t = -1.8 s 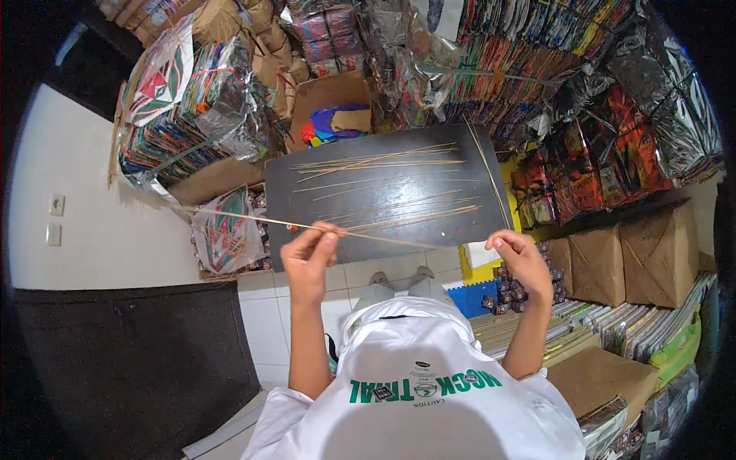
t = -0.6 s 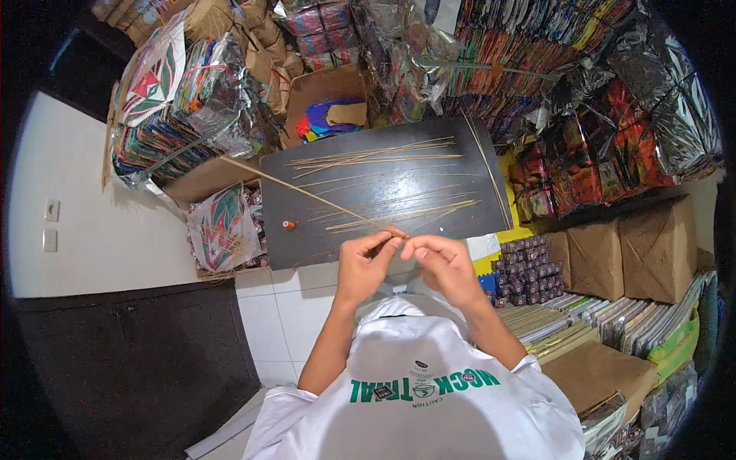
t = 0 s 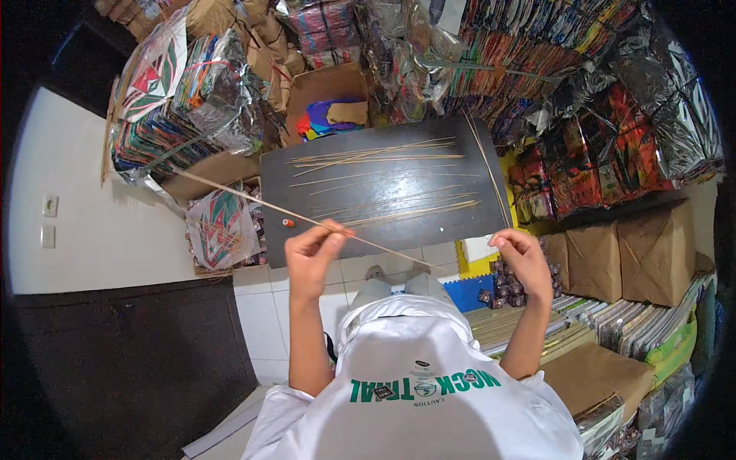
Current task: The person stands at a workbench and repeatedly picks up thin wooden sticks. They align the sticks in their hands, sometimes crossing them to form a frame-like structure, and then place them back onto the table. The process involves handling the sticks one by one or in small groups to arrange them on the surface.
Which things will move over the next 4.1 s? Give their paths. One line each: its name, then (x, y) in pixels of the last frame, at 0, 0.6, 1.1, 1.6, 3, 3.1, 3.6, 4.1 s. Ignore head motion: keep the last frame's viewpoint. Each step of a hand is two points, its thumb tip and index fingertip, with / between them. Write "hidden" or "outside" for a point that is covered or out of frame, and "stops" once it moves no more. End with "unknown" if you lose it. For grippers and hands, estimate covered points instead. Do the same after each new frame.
crossed thin bamboo stick frame: (345, 235) (384, 223) (394, 225) (398, 237) (388, 219) (388, 221) (330, 229) (338, 268)
left hand: (339, 238)/(343, 232) (376, 225)/(380, 218) (389, 230)/(394, 224) (396, 244)/(399, 239) (385, 227)/(390, 220) (386, 228)/(391, 223) (326, 236)/(330, 232) (333, 271)/(337, 268)
right hand: (496, 243)/(491, 247) (428, 254)/(423, 229) (408, 265)/(397, 270) (419, 257)/(405, 262) (408, 257)/(399, 242) (407, 260)/(395, 255) (442, 291)/(435, 292) (504, 237)/(497, 235)

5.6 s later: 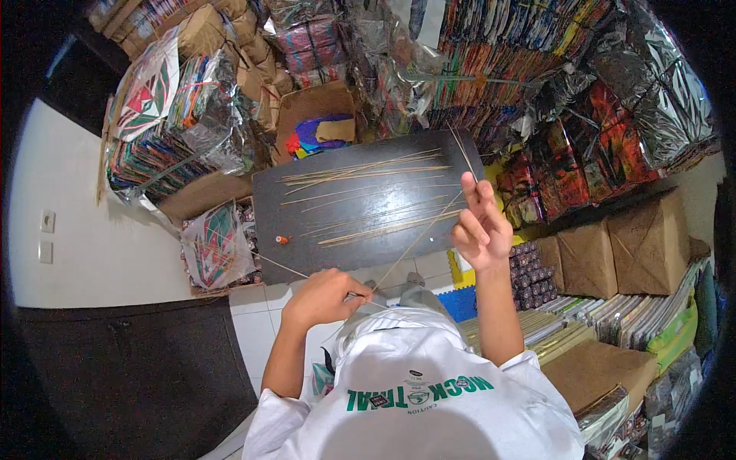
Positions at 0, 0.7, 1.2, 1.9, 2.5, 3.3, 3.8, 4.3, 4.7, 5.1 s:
crossed thin bamboo stick frame: (369, 297) (360, 296) (332, 269) (358, 238) (385, 217) (366, 233) (346, 271) (315, 220) (380, 231) (300, 203)
left hand: (362, 303)/(371, 298) (355, 300)/(360, 296) (329, 274)/(334, 270) (353, 242)/(359, 236) (380, 222)/(382, 216) (352, 241)/(360, 237) (342, 272)/(348, 268) (310, 224)/(313, 216) (374, 235)/(378, 226) (297, 206)/(300, 202)
right hand: (491, 200)/(487, 196) (454, 220)/(449, 214) (463, 259)/(458, 258) (456, 276)/(454, 264) (407, 238)/(397, 230) (417, 255)/(409, 257) (527, 228)/(523, 228) (510, 283)/(507, 281) (404, 256)/(393, 234) (448, 258)/(444, 261)

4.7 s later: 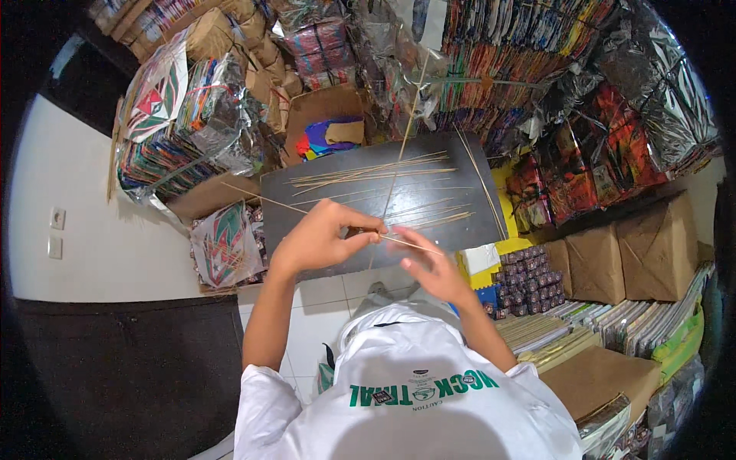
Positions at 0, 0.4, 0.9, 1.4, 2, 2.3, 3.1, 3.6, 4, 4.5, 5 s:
crossed thin bamboo stick frame: (381, 233) (304, 204) (318, 215) (389, 228) (411, 218) (405, 218) (377, 233) (318, 265) (344, 224) (384, 227) (397, 243)
left hand: (375, 237)/(379, 229) (300, 207)/(304, 204) (315, 217)/(319, 210) (385, 234)/(392, 217) (391, 232)/(394, 213) (400, 223)/(402, 218) (374, 239)/(376, 232) (315, 266)/(315, 262) (340, 229)/(342, 226) (378, 230)/(380, 225) (395, 252)/(397, 246)
right hand: (406, 258)/(395, 237) (453, 261)/(448, 264) (465, 268)/(466, 254) (397, 242)/(391, 225) (420, 223)/(414, 220) (413, 225)/(407, 223) (394, 238)/(383, 242) (506, 234)/(501, 235) (470, 275)/(470, 267) (397, 258)/(385, 250) (408, 255)/(395, 256)

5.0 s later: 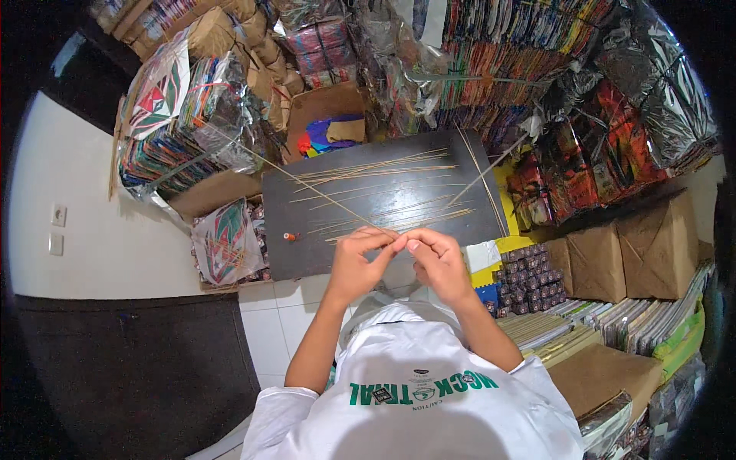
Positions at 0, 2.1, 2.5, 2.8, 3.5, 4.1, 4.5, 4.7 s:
crossed thin bamboo stick frame: (398, 237) (379, 257) (351, 263) (378, 242) (400, 240) (323, 266) (357, 243) (384, 239)
left hand: (395, 246)/(397, 240) (379, 260)/(379, 257) (347, 265)/(350, 259) (372, 247)/(375, 239) (397, 250)/(399, 244) (322, 267)/(322, 263) (350, 247)/(353, 243) (376, 243)/(379, 237)
right hand: (408, 248)/(395, 250) (452, 253)/(440, 257) (520, 254)/(518, 254) (440, 257)/(433, 236) (409, 250)/(397, 254) (520, 233)/(515, 233) (464, 268)/(461, 254) (411, 257)/(400, 239)

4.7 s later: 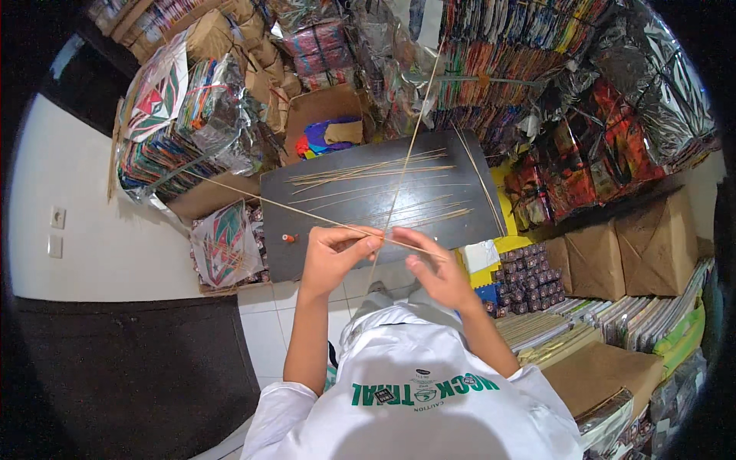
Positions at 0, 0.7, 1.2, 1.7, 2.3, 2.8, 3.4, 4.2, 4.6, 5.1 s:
crossed thin bamboo stick frame: (383, 238) (401, 249) (343, 278) (360, 230) (382, 236) (334, 262) (373, 234) (331, 257) (324, 247) (336, 219)
left hand: (375, 242)/(378, 236) (398, 258)/(401, 251) (338, 279)/(340, 275) (352, 236)/(355, 231) (377, 242)/(379, 238) (333, 267)/(334, 265) (365, 236)/(370, 232) (328, 262)/(329, 258) (317, 250)/(320, 246) (331, 225)/(333, 220)
right hand: (410, 256)/(399, 238) (421, 251)/(406, 258) (545, 232)/(541, 232) (444, 254)/(440, 235) (391, 262)/(379, 263) (484, 229)/(478, 230) (405, 251)/(398, 230) (459, 224)/(452, 227) (488, 259)/(484, 262) (462, 259)/(458, 244)

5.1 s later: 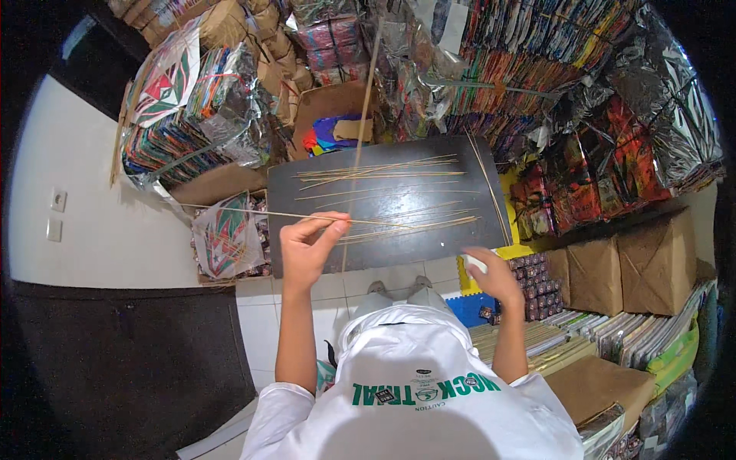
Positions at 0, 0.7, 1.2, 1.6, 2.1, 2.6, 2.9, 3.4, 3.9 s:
crossed thin bamboo stick frame: (348, 221) (390, 249) (328, 273) (357, 238) (384, 234) (324, 269) (280, 232) (302, 220) (376, 227)
left hand: (343, 227)/(345, 222) (388, 259)/(390, 254) (327, 279)/(327, 277) (350, 243)/(353, 238) (379, 241)/(381, 235) (325, 270)/(323, 268) (278, 236)/(282, 237) (298, 226)/(302, 223) (372, 237)/(374, 233)
right hand: (469, 268)/(466, 251) (407, 249)/(395, 253) (520, 230)/(512, 233) (445, 276)/(441, 260) (393, 269)/(383, 270) (515, 224)/(505, 230) (504, 258)/(500, 263) (491, 271)/(491, 259) (392, 270)/(383, 275)

